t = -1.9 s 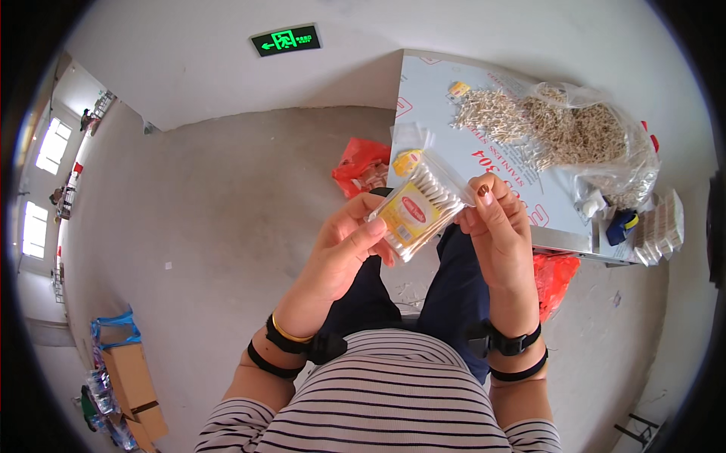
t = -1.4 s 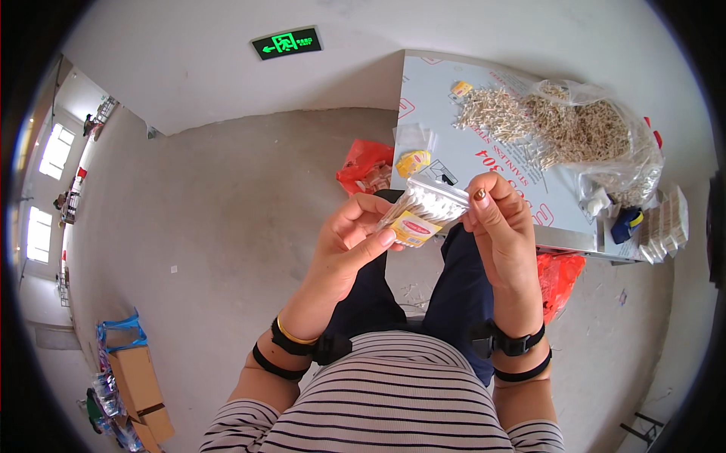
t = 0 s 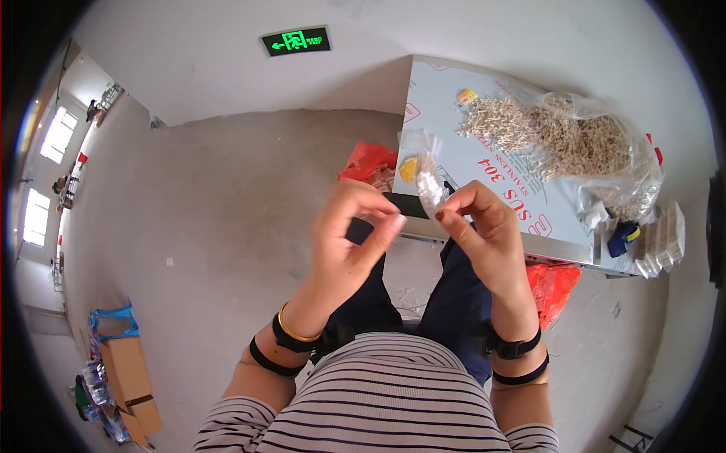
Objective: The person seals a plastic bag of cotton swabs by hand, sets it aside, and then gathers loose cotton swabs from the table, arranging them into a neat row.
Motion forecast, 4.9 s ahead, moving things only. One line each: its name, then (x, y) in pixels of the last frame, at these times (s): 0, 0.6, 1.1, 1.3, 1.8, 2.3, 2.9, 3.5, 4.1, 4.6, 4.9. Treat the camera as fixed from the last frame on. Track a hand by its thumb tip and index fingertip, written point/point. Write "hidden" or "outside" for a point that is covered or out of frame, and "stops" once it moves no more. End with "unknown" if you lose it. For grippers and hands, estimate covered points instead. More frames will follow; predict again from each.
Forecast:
labeled plastic bag of cotton swabs: (429, 181) (415, 213) (429, 201) (430, 197) (432, 195) (427, 200) (426, 204) (429, 207) (436, 205) (431, 215) (427, 207)
left hand: (401, 221)/(390, 211) (412, 231)/(400, 232) (412, 218)/(397, 158) (418, 201)/(405, 159) (409, 179)/(414, 164) (406, 177)/(411, 171) (406, 184)/(412, 177) (411, 186)/(415, 176) (433, 215)/(423, 186) (422, 213)/(415, 196) (417, 212)/(412, 199)
right hand: (440, 217)/(445, 213) (435, 222)/(443, 219) (477, 207)/(488, 203) (476, 209)/(476, 199) (467, 220)/(466, 205) (457, 225)/(465, 211) (456, 229)/(469, 215) (464, 226)/(478, 216) (472, 210)/(480, 202) (466, 207)/(475, 205) (478, 207)/(484, 179)

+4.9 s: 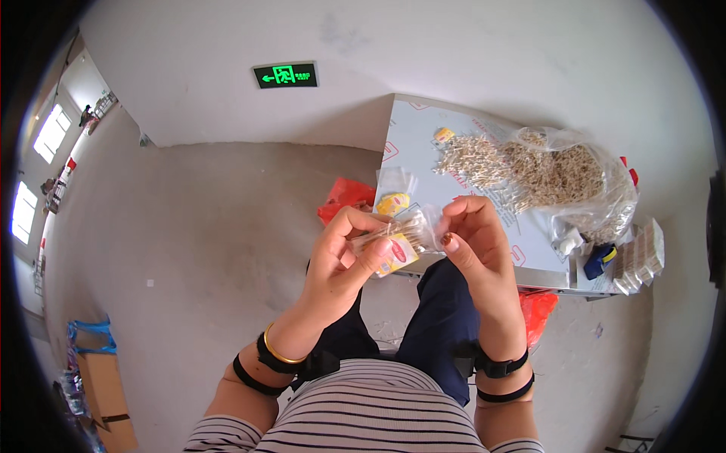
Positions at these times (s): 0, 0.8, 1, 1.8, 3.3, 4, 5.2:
labeled plastic bag of cotton swabs: (397, 240) (411, 260) (412, 274) (414, 289) (417, 256) (411, 251) (406, 265)
left hand: (388, 245)/(384, 233) (405, 271)/(398, 249) (405, 280)/(406, 252) (397, 289)/(404, 266) (411, 270)/(396, 228) (398, 248)/(395, 238) (403, 261)/(392, 261)
right hand: (442, 239)/(448, 214) (419, 275)/(422, 252) (422, 286)/(425, 258) (425, 297)/(423, 262) (446, 243)/(440, 226) (424, 249)/(425, 243) (412, 263)/(416, 265)

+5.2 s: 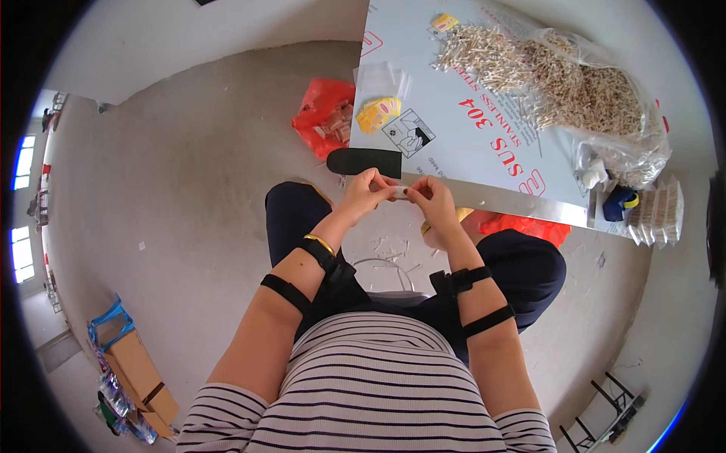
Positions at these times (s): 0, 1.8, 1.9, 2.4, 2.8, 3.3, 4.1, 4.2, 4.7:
labeled plastic bag of cotton swabs: (399, 193) (418, 279) (418, 283) (421, 276) (399, 241) (335, 203) (329, 113) (329, 113) hidden
left hand: (395, 189)/(381, 190) (393, 302)/(389, 333) (394, 310)/(381, 340) (398, 320)/(392, 269) (362, 279)/(362, 239) (322, 205)/(323, 198) (304, 182)/(305, 174) (310, 172)/(312, 165) (351, 84)/(353, 85)
right hand: (407, 189)/(413, 191) (470, 331)/(470, 351) (472, 335)/(471, 357) (460, 338)/(468, 338) (444, 283)/(441, 277) (460, 228)/(455, 229) (452, 211)/(445, 214) (472, 189)/(461, 192) (505, 91)/(497, 86)

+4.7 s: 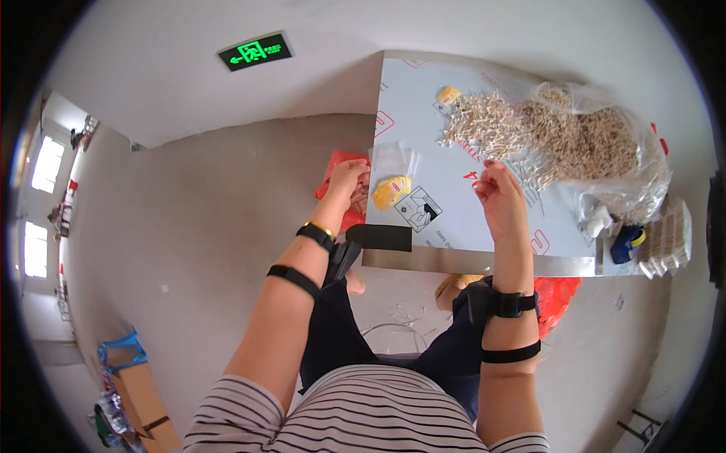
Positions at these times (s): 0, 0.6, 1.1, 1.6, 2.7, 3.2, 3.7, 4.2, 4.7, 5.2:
empty clear plastic bag: (389, 160) (369, 152) (384, 163) (351, 221) (356, 251) (352, 255) (345, 252) (330, 248) (330, 240) (344, 239)
left hand: (364, 165)/(366, 165) (361, 145)/(363, 146) (332, 179)/(322, 171) (337, 216)/(344, 226) (358, 269)/(341, 216) (354, 264)/(332, 243) (348, 263)/(332, 239) (340, 261)/(334, 232) (337, 248)/(334, 225) (347, 249)/(350, 224)
right hand: (493, 166)/(487, 163) (445, 153)/(437, 157) (393, 172)/(394, 179) (346, 223)/(356, 227) (364, 240)/(353, 247) (347, 249)/(340, 251) (341, 254)/(333, 245) (337, 249)/(330, 242) (382, 196)/(377, 199) (392, 198)/(386, 201)

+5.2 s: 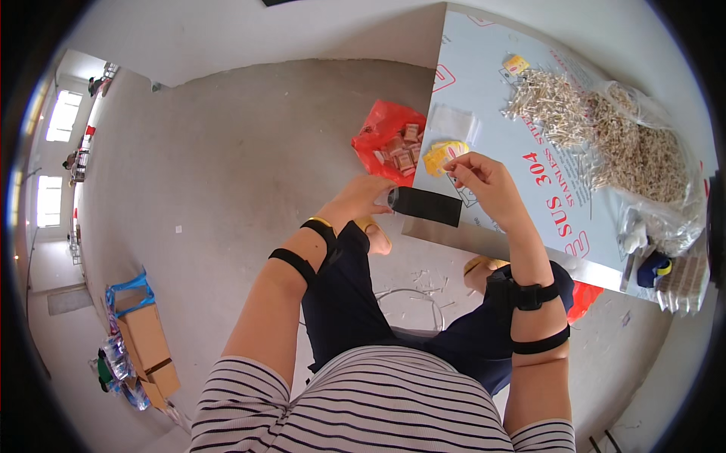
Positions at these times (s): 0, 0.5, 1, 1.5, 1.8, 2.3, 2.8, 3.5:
empty clear plastic bag: (387, 199) (386, 200) (389, 199) (389, 197) (392, 198) (401, 201) stops
left hand: (388, 211)/(395, 184) (393, 214)/(399, 182) (393, 213)/(400, 180) (393, 210)/(396, 181) (394, 211)/(398, 183) (400, 214)/(402, 187) (417, 198)/(412, 184) (397, 178)/(390, 157)
right hand: (457, 168)/(448, 170) (452, 173)/(447, 175) (447, 176)/(444, 178) (446, 178)/(443, 180) (446, 179)/(443, 180) (445, 180)/(443, 181) (447, 180)/(444, 180) (466, 178)/(463, 177)

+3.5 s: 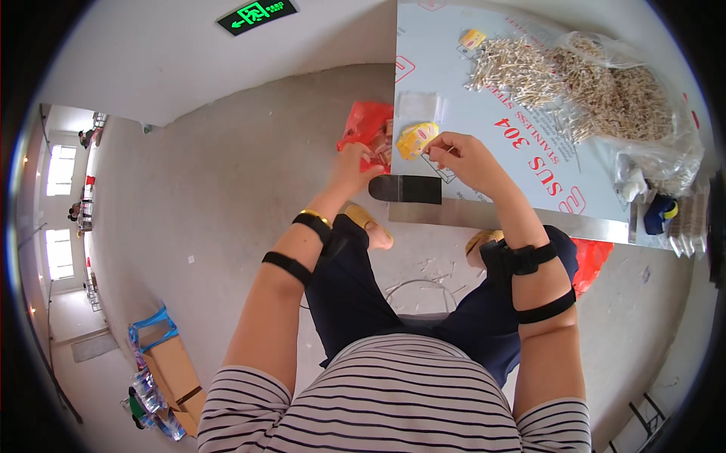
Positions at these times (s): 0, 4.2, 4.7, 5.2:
gray stool with metal legs: (421, 310) (422, 353) (425, 340) (434, 317)
right hand: (431, 152)/(430, 153) (445, 354)/(447, 341) (438, 354)/(443, 343) (438, 328)/(440, 316)

